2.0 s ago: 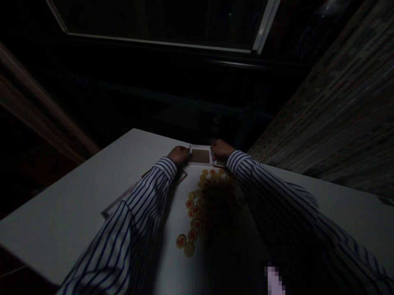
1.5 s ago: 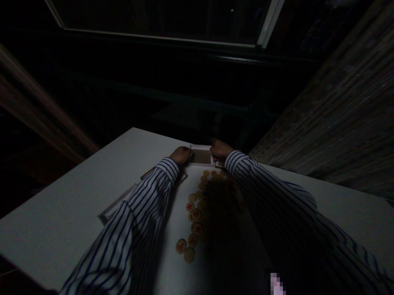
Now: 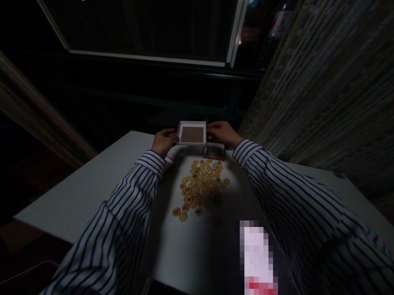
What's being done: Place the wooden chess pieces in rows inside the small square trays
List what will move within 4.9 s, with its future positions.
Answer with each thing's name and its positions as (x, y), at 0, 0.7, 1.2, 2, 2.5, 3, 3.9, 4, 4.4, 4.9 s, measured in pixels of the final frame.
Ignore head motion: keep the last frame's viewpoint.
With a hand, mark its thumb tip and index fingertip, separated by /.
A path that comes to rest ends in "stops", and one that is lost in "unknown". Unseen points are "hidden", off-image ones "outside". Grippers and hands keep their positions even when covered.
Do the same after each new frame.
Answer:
small square white tray with brown base: (192, 133) (201, 135) (226, 148) (256, 169) (263, 179) (266, 186) (260, 189) (260, 189) (259, 193) (258, 194)
left hand: (178, 137)/(176, 130) (185, 140)/(183, 132) (208, 151)/(207, 142) (241, 176)/(236, 165) (246, 186)/(242, 174) (251, 193)/(249, 183) (247, 203)/(247, 189) (248, 204)/(248, 189) (245, 205)/(247, 192) (246, 205)/(247, 193)
right hand: (207, 130)/(205, 129) (222, 137)/(221, 132) (246, 154)/(242, 146) (279, 179)/(273, 167) (288, 188)/(280, 177) unknown

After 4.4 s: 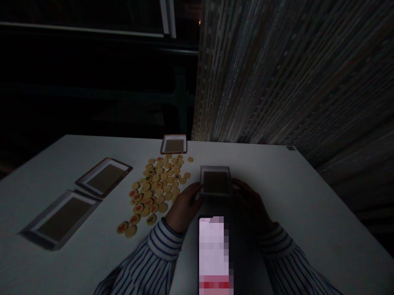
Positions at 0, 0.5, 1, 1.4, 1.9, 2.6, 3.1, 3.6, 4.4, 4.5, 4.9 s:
left hand: (202, 199)/(204, 184) (202, 199)/(204, 185) (200, 200)/(203, 186) (199, 200)/(202, 186) (199, 200)/(202, 186) (199, 201)/(202, 186) (200, 201)/(203, 187) (201, 201)/(202, 187) (177, 210)/(177, 192) (163, 210)/(164, 194) (112, 224)/(118, 211)
right hand: (234, 189)/(230, 179) (232, 191)/(228, 180) (232, 192)/(226, 182) (232, 193)/(226, 183) (233, 193)/(227, 183) (232, 192)/(227, 184) (232, 193)/(227, 184) (233, 192)/(229, 183) (234, 192)/(230, 183) (233, 193)/(229, 184) (221, 202)/(215, 193)

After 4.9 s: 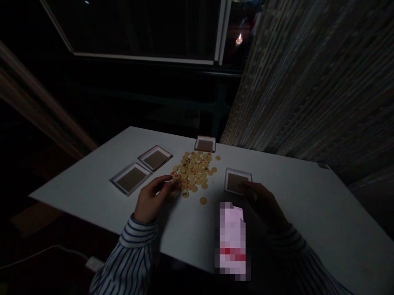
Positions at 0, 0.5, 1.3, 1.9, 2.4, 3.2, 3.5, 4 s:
round wooden chess piece with red character: (166, 194) (166, 194) (166, 194) (165, 195) (162, 192) (176, 185) (188, 184) (203, 185)
left hand: (172, 183)/(172, 178) (159, 191)/(159, 186) (163, 197)/(166, 188) (165, 197)/(167, 187) (163, 194)/(161, 185) (177, 188)/(174, 180) (188, 188)/(186, 179) (204, 187)/(201, 178)
right hand: (244, 191)/(240, 184) (215, 194)/(211, 188) (180, 195)/(178, 191) (175, 196)/(172, 192) (177, 196)/(174, 191) (188, 182)/(186, 183) (197, 180)/(195, 182) (210, 181)/(209, 183)

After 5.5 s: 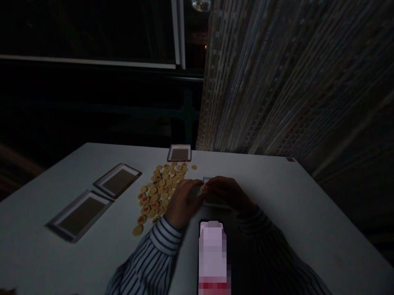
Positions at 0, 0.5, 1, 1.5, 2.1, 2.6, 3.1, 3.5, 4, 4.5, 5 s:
left hand: (204, 194)/(203, 184) (202, 190)/(205, 187) (204, 192)/(207, 190) (204, 192)/(206, 190) (204, 192)/(205, 190) (203, 197)/(203, 189) (201, 199)/(202, 190) (199, 198)/(199, 189) (196, 199)/(196, 191) stops
right hand: (207, 189)/(206, 188) (210, 188)/(208, 190) (210, 192)/(206, 193) (209, 194)/(206, 195) (211, 195)/(208, 193) (225, 195)/(220, 190) (228, 199)/(224, 197) (228, 202)/(224, 199) (225, 204)/(223, 201) (225, 205)/(222, 205) (224, 206)/(221, 205)

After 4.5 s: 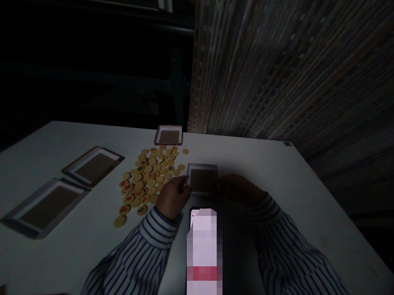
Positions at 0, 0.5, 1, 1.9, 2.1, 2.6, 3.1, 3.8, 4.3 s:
left hand: (187, 187)/(189, 177) (187, 187)/(189, 177) (187, 186)/(189, 177) (186, 186)/(188, 178) (187, 186)/(189, 178) (186, 187)/(188, 178) (187, 186)/(189, 178) (175, 174)/(174, 169) (152, 199)/(150, 189)
right hand: (218, 191)/(215, 191) (218, 192)/(214, 191) (219, 191)/(214, 190) (220, 193)/(215, 192) (219, 192)/(214, 190) (222, 188)/(215, 185) (221, 189)/(214, 186) (226, 171)/(220, 166) (219, 183)/(211, 173)

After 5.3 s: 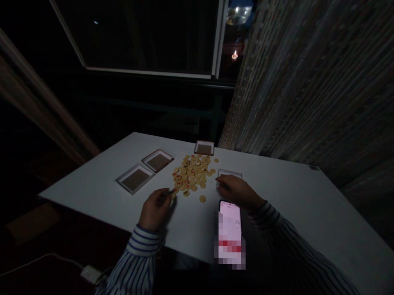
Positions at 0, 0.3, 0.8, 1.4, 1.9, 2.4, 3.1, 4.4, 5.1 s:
round wooden chess piece with red character: (175, 191) (175, 191) (175, 191) (175, 190) (176, 190) (169, 189) (163, 189) (199, 183) (216, 178)
round wooden chess piece with red character: hidden hidden hidden hidden (177, 183) (170, 179) (168, 182) stops
left hand: (172, 195)/(169, 190) (170, 198)/(168, 192) (173, 198)/(173, 191) (174, 195)/(172, 187) (175, 191)/(175, 184) (169, 189)/(166, 182) (163, 188)/(160, 181) (199, 187)/(195, 178) (215, 176)/(212, 172)
right hand: (220, 188)/(215, 181) (203, 194)/(199, 188) (187, 193)/(185, 191) (181, 185)/(183, 185) (178, 185)/(181, 183) (169, 181)/(173, 180) (168, 183)/(170, 181) (201, 182)/(199, 180) (219, 175)/(216, 173)

